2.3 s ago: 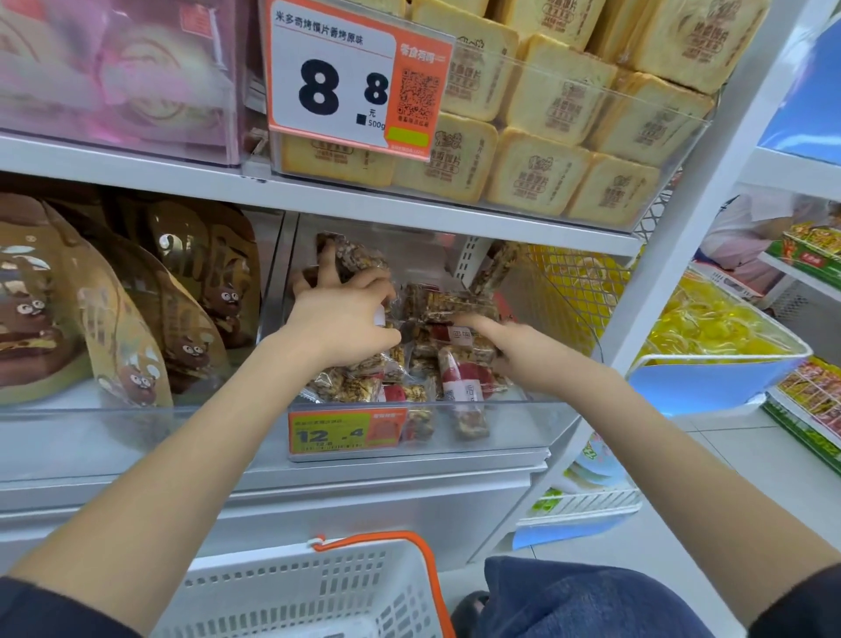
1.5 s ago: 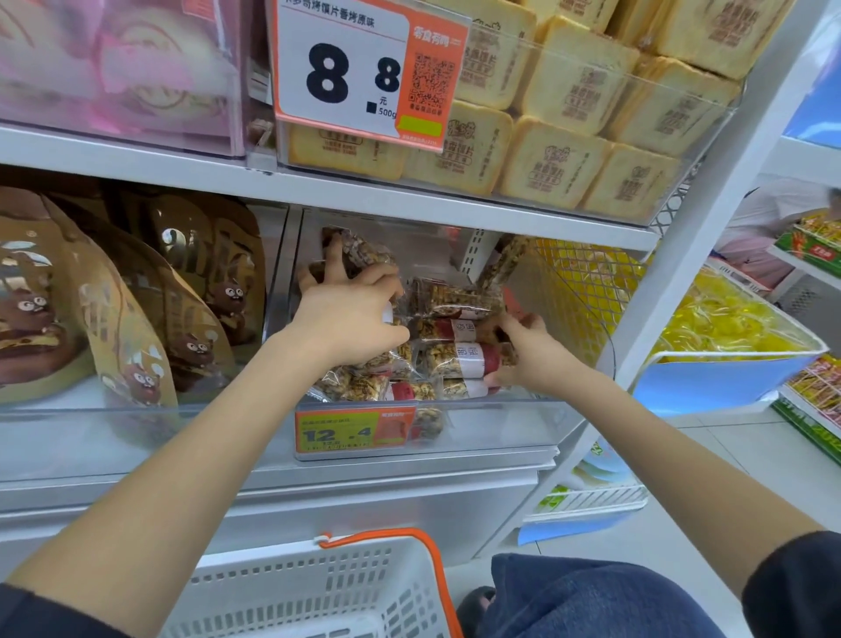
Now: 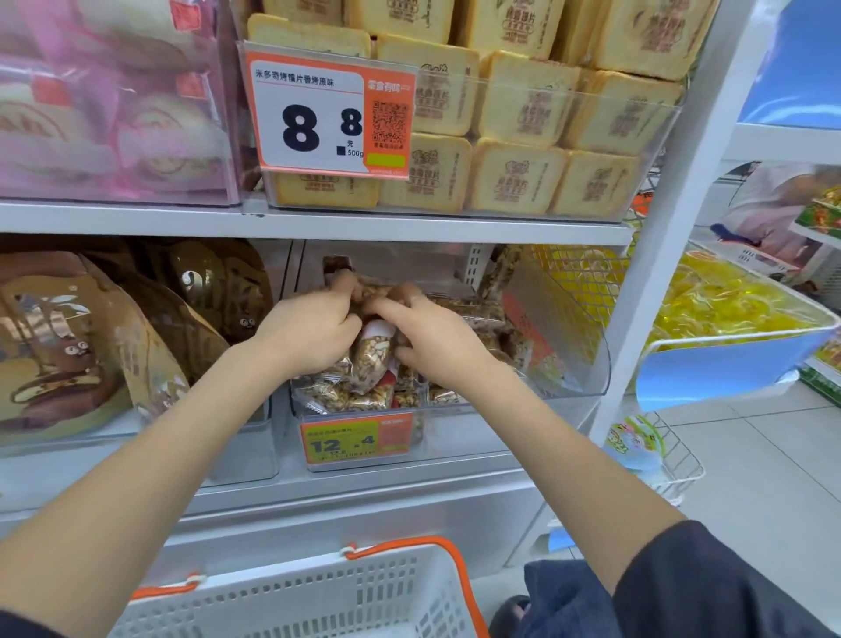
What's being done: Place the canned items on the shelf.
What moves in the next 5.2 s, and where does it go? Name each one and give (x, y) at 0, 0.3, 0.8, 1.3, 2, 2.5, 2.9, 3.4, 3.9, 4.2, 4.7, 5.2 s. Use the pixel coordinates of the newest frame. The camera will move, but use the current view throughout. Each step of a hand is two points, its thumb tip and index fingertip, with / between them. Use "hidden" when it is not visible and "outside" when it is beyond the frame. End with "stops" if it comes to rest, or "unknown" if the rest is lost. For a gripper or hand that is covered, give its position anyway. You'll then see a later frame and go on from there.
nut bar with red and white label: (372, 353) (459, 331) (483, 415) (480, 426) stops
nut bar with red and white label: hidden hidden (382, 301) (382, 301) (397, 268) (494, 373) (480, 385) (473, 399) stops
left hand: (355, 308)/(352, 289) (354, 306)/(355, 282) (356, 309)/(355, 287) (357, 311)/(356, 287) (357, 323)/(354, 282) (361, 324)/(354, 290) (359, 324)/(352, 293) (360, 323)/(356, 296) (361, 321)/(358, 296) (377, 301)/(380, 282) (475, 273)/(473, 267) (505, 281)/(495, 263)
right hand: (402, 342)/(366, 303) (479, 350)/(487, 312) (498, 401)/(459, 383) (515, 409)/(522, 401) (395, 291)/(401, 252) (501, 355)/(511, 336) (503, 377)/(515, 394) (480, 397)/(531, 396) (494, 325)/(457, 293) (424, 346)/(388, 304) (490, 323)/(465, 309) (537, 318)/(536, 297)

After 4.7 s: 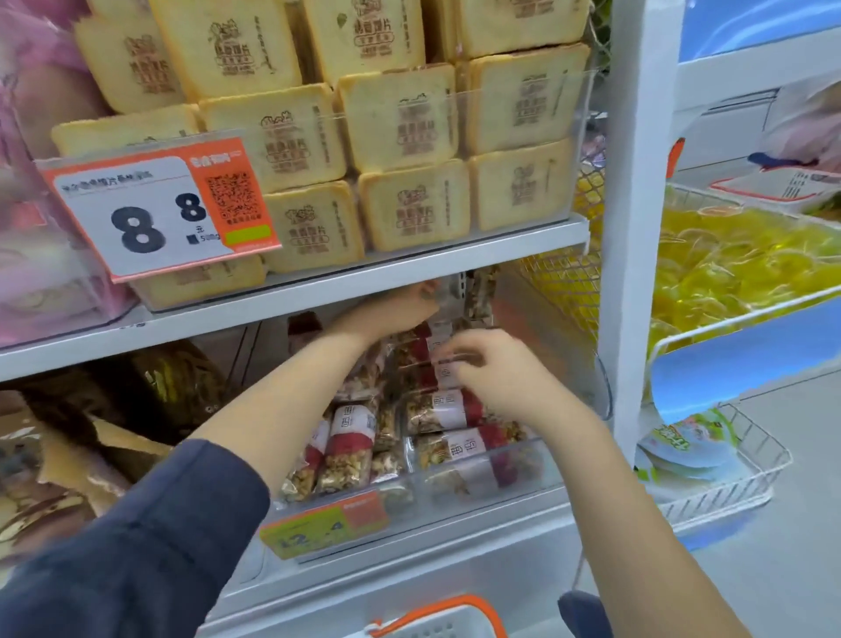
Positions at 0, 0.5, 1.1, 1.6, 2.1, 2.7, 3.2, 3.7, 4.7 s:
nut bar with red and white label: hidden hidden (436, 375) (436, 375) (436, 375) (436, 375) (436, 375) (436, 375) (432, 355)
nut bar with red and white label: (480, 295) (478, 281) (505, 357) (507, 362) (524, 318) (498, 345) (498, 333) (501, 355) hidden
left hand: (444, 299)/(442, 292) (487, 295)/(475, 277) (490, 330)/(511, 338) (492, 371)/(515, 347) (506, 316)/(524, 299) (483, 328)/(511, 327) (498, 357)/(511, 342) (511, 355)/(481, 362) (404, 344)/(458, 323)
right hand: (457, 359)/(428, 348) (515, 339)/(508, 316) (553, 346)/(534, 329) (549, 341)/(539, 321) (541, 348)/(515, 286) (538, 301)/(563, 283) (549, 311)/(549, 299) (553, 317)/(546, 310) (423, 372)/(458, 339)

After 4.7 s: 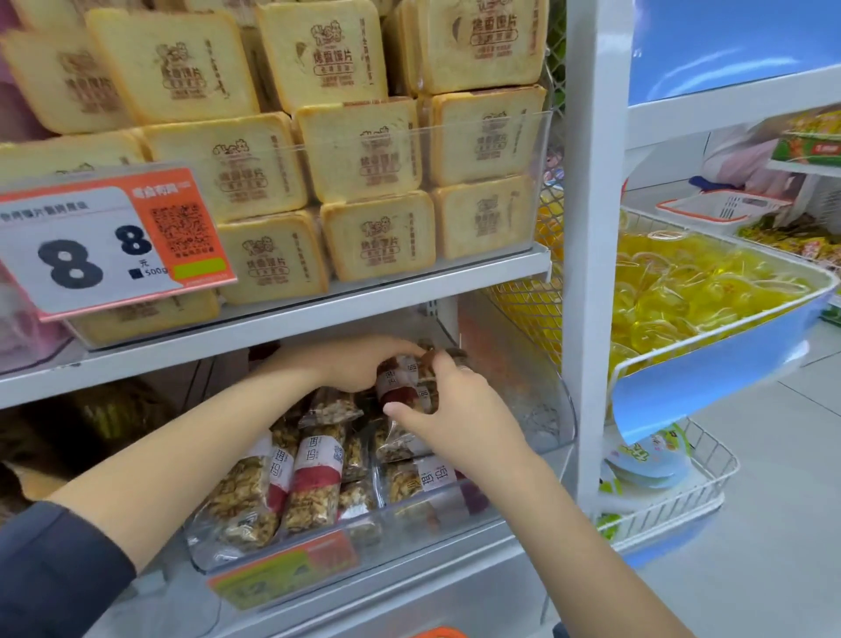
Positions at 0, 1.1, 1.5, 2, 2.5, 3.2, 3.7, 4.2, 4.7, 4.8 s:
nut bar with red and white label: (398, 381) (412, 402) stops
nut bar with red and white label: (328, 405) (328, 405) (328, 405) (330, 403) (446, 360) (503, 415) (509, 433) (506, 444) stops
left hand: (369, 369)/(424, 346) (425, 348)/(463, 354) (354, 345)/(394, 322) (325, 422)/(345, 364) (441, 397)/(437, 329) (469, 397)/(503, 369) (439, 422)/(512, 455) (342, 462)/(397, 413) (292, 494)/(355, 451) (303, 479)/(354, 447)
right hand: (389, 400)/(424, 364) (528, 322)/(527, 310) (449, 350)/(458, 342) (306, 432)/(319, 382) (477, 337)/(480, 361) (606, 334)/(600, 370) (572, 325)/(569, 360) (524, 346)/(529, 372) (377, 437)/(377, 433) (381, 433)/(379, 429)

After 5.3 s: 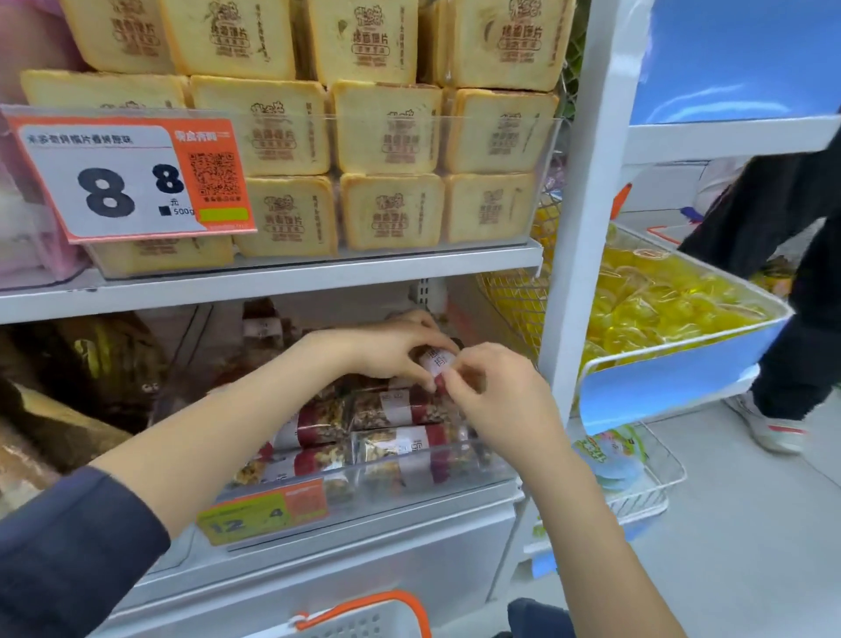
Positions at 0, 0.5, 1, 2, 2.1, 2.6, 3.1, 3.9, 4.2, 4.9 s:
nut bar with red and white label: (442, 367) (482, 404) stops
nut bar with red and white label: (232, 411) (232, 411) (234, 418) (444, 330) (453, 332) (449, 336) hidden hidden hidden hidden
nut bar with red and white label: hidden hidden hidden hidden hidden (378, 321) (373, 341) (385, 345) (399, 357) (410, 341)
nut bar with red and white label: hidden hidden hidden hidden hidden hidden (266, 339) (302, 323) (344, 337) (354, 349)
nut bar with red and white label: hidden hidden hidden hidden hidden hidden hidden hidden (379, 310) (457, 326)
left hand: (440, 383)/(461, 351) (467, 412)/(489, 362) (226, 378)/(303, 353) (413, 315)/(449, 288) (420, 318)/(452, 291) (370, 341)/(369, 297) (303, 370)/(269, 294) (321, 352)/(300, 320) (380, 327)/(347, 294) (357, 322)/(366, 310)
right hand: (443, 368)/(450, 386) (512, 379)/(486, 374) (458, 382)/(432, 369) (500, 349)/(494, 334) (501, 354)/(494, 337) (433, 352)/(443, 316) (385, 344)/(399, 318) (382, 346)/(409, 335) (392, 321)/(405, 344) (390, 342)/(405, 343)

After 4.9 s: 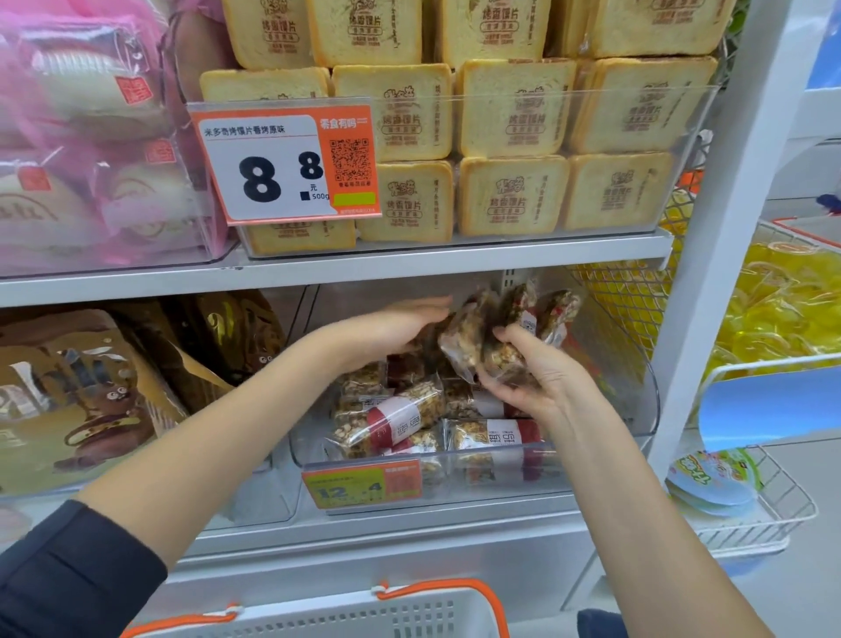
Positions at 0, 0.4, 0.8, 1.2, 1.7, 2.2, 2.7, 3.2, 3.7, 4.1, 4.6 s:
nut bar with red and white label: (515, 332) (528, 356) (541, 381) stops
nut bar with red and white label: (390, 420) (390, 420) (390, 420) (397, 413) (392, 384) (411, 345) (386, 353) (388, 321) (386, 317) (385, 321) (384, 325)
nut bar with red and white label: hidden (369, 369) (377, 329) (390, 315) (394, 314) (386, 311) stops
nut bar with red and white label: (465, 335) (477, 336) (491, 337) (491, 337) (491, 337) (491, 337) (491, 337) (491, 337) (456, 344) (401, 351) (382, 359)
nut bar with red and white label: (557, 320) hidden hidden hidden hidden hidden hidden hidden hidden (493, 345) (479, 344)
left hand: (452, 310)/(459, 299) (355, 392)/(392, 340) (377, 360)/(378, 332) (367, 328)/(378, 304) (396, 292)/(398, 295) (393, 302)/(377, 303) (390, 389)/(401, 318) (364, 358)/(386, 320) (414, 335)/(401, 276) (441, 322)/(408, 304) (369, 368)/(396, 336)
right hand: (485, 332)/(498, 334) (487, 357)/(514, 312) (461, 379)/(408, 352) (417, 406)/(405, 381) (426, 359)/(425, 354) (444, 337)/(456, 350) (428, 385)/(408, 362) (439, 380)/(458, 364) (490, 338)/(491, 328) (410, 345)/(414, 329) (503, 355)/(510, 323)

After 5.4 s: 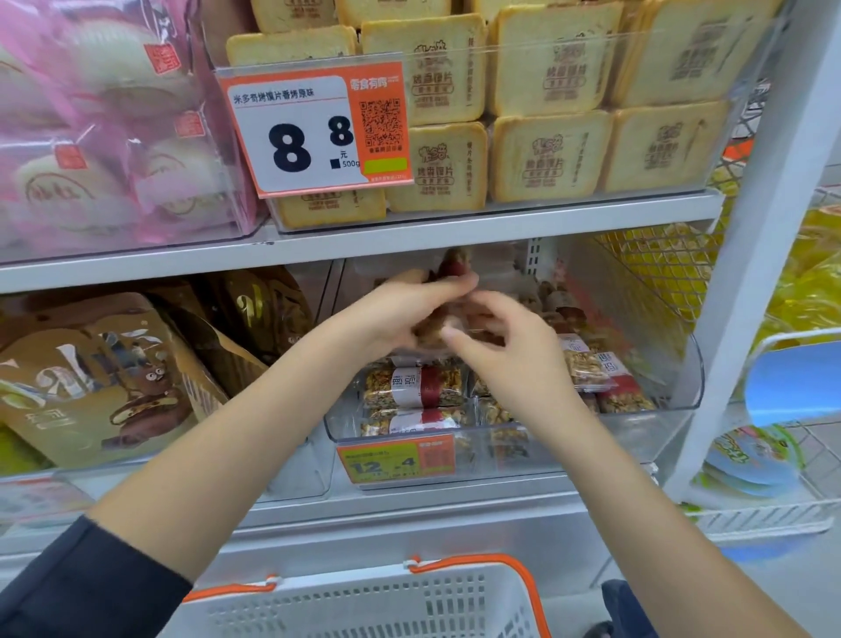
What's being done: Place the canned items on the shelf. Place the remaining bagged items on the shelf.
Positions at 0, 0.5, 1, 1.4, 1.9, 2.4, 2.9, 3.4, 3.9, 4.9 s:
nut bar with red and white label: (578, 360) (562, 344) (559, 332) (505, 335) (450, 356) (413, 409) (442, 404) stops
nut bar with red and white label: (447, 300) (428, 383) (425, 359) (423, 369) (423, 369) (423, 369) (423, 369) (423, 369) (423, 369) hidden
brown Sablé cookie bag: (195, 362) (195, 362) (195, 362) (195, 362) (195, 362) (195, 362) (195, 362) (195, 362) (195, 362) (180, 426)
brown Sablé cookie bag: hidden hidden hidden hidden hidden (238, 371) (238, 371) (238, 371) (238, 371) (202, 320)
left hand: (477, 283)/(468, 291) (437, 358)/(445, 334) (419, 369)/(435, 337) (436, 361)/(446, 299) (416, 376)/(440, 305) (401, 423)/(414, 390) (456, 368)/(451, 320) (457, 373)/(451, 332) (393, 402)/(416, 353) (126, 411)/(135, 415)
right hand: (443, 324)/(456, 289) (544, 344)/(578, 325) (552, 343)/(565, 316) (482, 358)/(501, 313) (488, 333)/(490, 324) (450, 392)/(459, 370) (488, 376)/(502, 325) (514, 343)/(537, 311) (456, 327)/(453, 306) (168, 371)/(243, 292)

